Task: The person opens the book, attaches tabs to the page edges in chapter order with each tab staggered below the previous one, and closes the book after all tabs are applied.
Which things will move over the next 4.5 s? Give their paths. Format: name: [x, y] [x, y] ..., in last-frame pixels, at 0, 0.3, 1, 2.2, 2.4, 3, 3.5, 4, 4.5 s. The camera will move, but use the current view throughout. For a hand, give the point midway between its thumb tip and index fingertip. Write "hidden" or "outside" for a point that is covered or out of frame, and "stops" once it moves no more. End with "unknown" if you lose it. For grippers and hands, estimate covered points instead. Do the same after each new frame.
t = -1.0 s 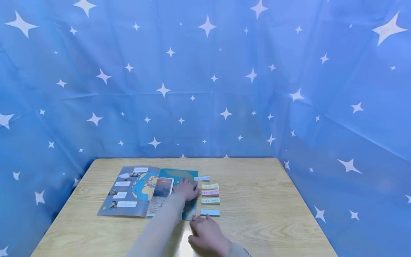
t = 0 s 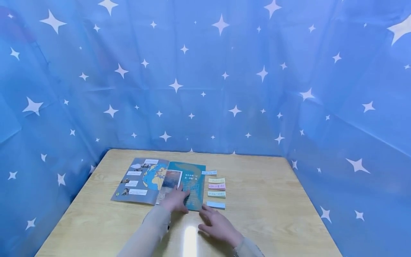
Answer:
left hand: [194, 202] [195, 201] [195, 202] [195, 203] [195, 203] [195, 204] [195, 203] [194, 201] [185, 182]

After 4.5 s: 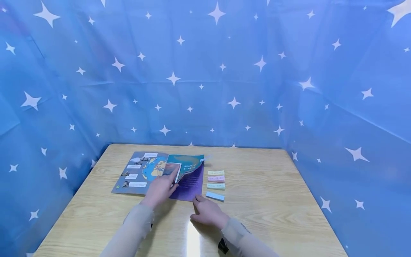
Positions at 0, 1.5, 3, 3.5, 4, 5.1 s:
left hand: [184, 175] [138, 187] [170, 187] [166, 183] [160, 178] [160, 178]
right hand: [197, 208] [198, 208] [201, 212] [201, 213] [194, 213] [169, 185]

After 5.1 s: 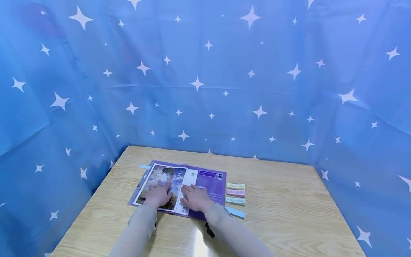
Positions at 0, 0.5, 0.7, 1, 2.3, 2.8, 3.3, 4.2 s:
right hand: [186, 194] [187, 194] [186, 193] [185, 189] [190, 171] [187, 181] [187, 194] [179, 216]

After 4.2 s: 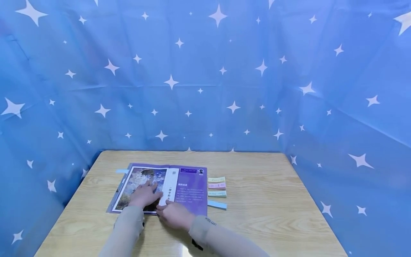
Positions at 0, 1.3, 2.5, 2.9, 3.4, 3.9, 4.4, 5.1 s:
yellow tab with handwriting: [216, 180] [216, 180] [220, 177] [225, 172] [222, 173] [219, 183] [211, 183] [206, 183]
yellow sticky tab pad: [216, 181] [216, 181] [220, 178] [225, 172] [221, 174] [219, 183] [210, 184] [205, 183]
left hand: [163, 189] [164, 189] [163, 189] [163, 188] [163, 185] [172, 183] [197, 185] [206, 186]
right hand: [162, 216] [219, 183] [228, 178] [233, 175] [230, 176] [226, 184] [218, 186] [213, 185]

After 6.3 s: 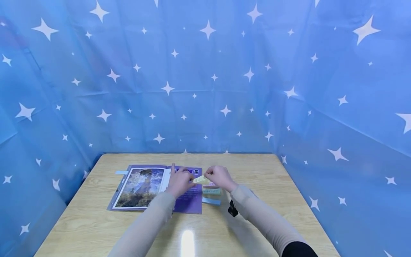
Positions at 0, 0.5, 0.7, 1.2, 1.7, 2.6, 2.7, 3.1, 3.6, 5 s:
yellow tab with handwriting: [200, 179] [202, 178] [201, 179] [201, 178] [200, 178] [205, 173] [206, 173] [206, 173] [207, 175] [204, 179]
yellow sticky tab pad: [201, 181] [202, 181] [202, 181] [201, 181] [201, 181] [200, 183] [203, 188] [213, 203] [214, 211] [213, 212]
left hand: [200, 183] [202, 184] [201, 184] [201, 183] [200, 184] [199, 187] [202, 191] [212, 205] [213, 214] [201, 186]
right hand: [209, 175] [212, 177] [212, 176] [212, 177] [211, 177] [218, 173] [218, 173] [220, 174] [222, 175] [216, 179]

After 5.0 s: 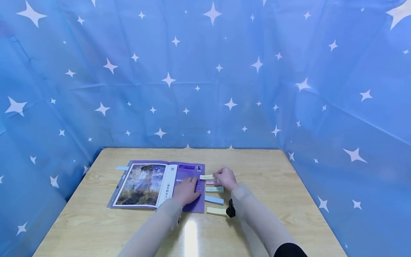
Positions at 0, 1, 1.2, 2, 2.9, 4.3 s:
right hand: [220, 177] [218, 178] [218, 178] [218, 178] [202, 220] [202, 221]

